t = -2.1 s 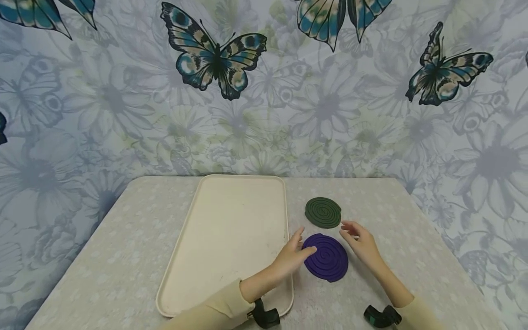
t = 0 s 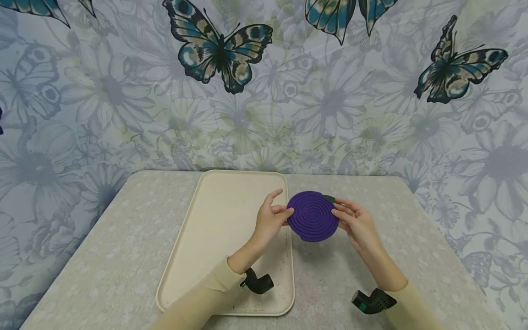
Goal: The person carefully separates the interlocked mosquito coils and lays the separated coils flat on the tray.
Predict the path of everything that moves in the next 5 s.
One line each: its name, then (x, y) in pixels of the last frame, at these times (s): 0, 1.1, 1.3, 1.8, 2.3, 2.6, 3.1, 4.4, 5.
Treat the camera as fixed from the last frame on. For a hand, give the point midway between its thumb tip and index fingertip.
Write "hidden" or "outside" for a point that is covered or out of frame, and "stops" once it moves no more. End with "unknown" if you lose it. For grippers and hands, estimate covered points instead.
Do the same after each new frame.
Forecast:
purple mosquito coil: (312, 216) (270, 179) (269, 179) (272, 173) (272, 172) (269, 171) (269, 172) (251, 165) (241, 166)
purple mosquito coil: (314, 216) (271, 179) (270, 179) (273, 172) (273, 172) (272, 171) (272, 173) (279, 170) (280, 172)
left hand: (282, 199) (247, 176) (250, 178) (261, 178) (264, 178) (265, 181) (264, 181) (243, 168) (233, 166)
right hand: (327, 205) (284, 172) (281, 172) (274, 171) (273, 172) (271, 174) (272, 174) (295, 170) (296, 167)

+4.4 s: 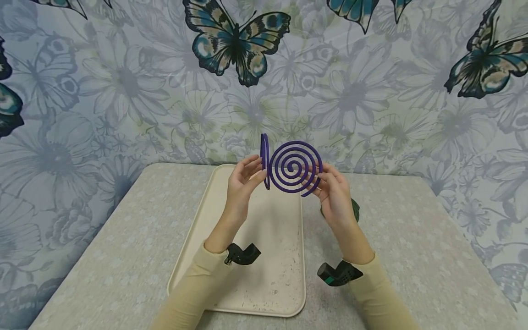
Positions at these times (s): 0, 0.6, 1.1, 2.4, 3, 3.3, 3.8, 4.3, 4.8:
purple mosquito coil: (265, 161) (254, 162) (243, 164) (237, 190) stops
purple mosquito coil: (295, 168) (295, 170) (294, 171) (272, 188) (272, 193) stops
green mosquito coil: (353, 210) (353, 210) (353, 210) (353, 210) (353, 210) (353, 210) (353, 210) (353, 210) (343, 218)
green mosquito coil: (353, 210) (353, 210) (353, 210) (353, 210) (353, 210) (353, 210) (353, 210) (353, 210) (344, 219)
left hand: (256, 164) (246, 162) (236, 165) (229, 186) (227, 186) (230, 184) (254, 185) (295, 190) (319, 207)
right hand: (310, 168) (311, 164) (310, 166) (284, 183) (280, 184) (282, 181) (298, 183) (328, 185) (349, 194)

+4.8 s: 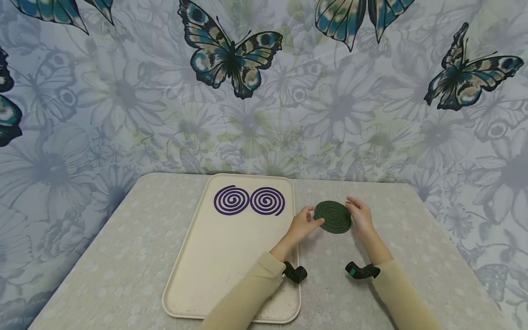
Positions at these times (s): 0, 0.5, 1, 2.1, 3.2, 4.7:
green mosquito coil: (332, 216) (330, 219) (329, 212) (283, 191) (288, 181) (283, 180)
green mosquito coil: (333, 216) (331, 219) (330, 212) (285, 191) (291, 181) (287, 180)
left hand: (312, 213) (312, 213) (305, 207) (258, 188) (282, 196) (278, 198)
right hand: (340, 200) (340, 207) (336, 205) (290, 188) (288, 184) (281, 189)

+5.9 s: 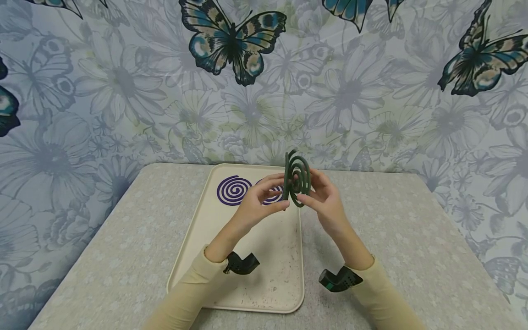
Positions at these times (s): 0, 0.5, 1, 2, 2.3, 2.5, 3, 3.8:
green mosquito coil: (286, 177) (277, 168) (265, 161) (262, 164) (260, 164) (256, 164) (241, 182) (228, 221)
green mosquito coil: (299, 178) (306, 170) (307, 169) (305, 171) (303, 172) (304, 173) (299, 177) (279, 209)
left hand: (284, 191) (263, 174) (247, 164) (236, 162) (233, 161) (229, 160) (220, 171) (217, 206)
right hand: (293, 180) (312, 168) (316, 163) (316, 166) (315, 167) (316, 166) (310, 171) (284, 196)

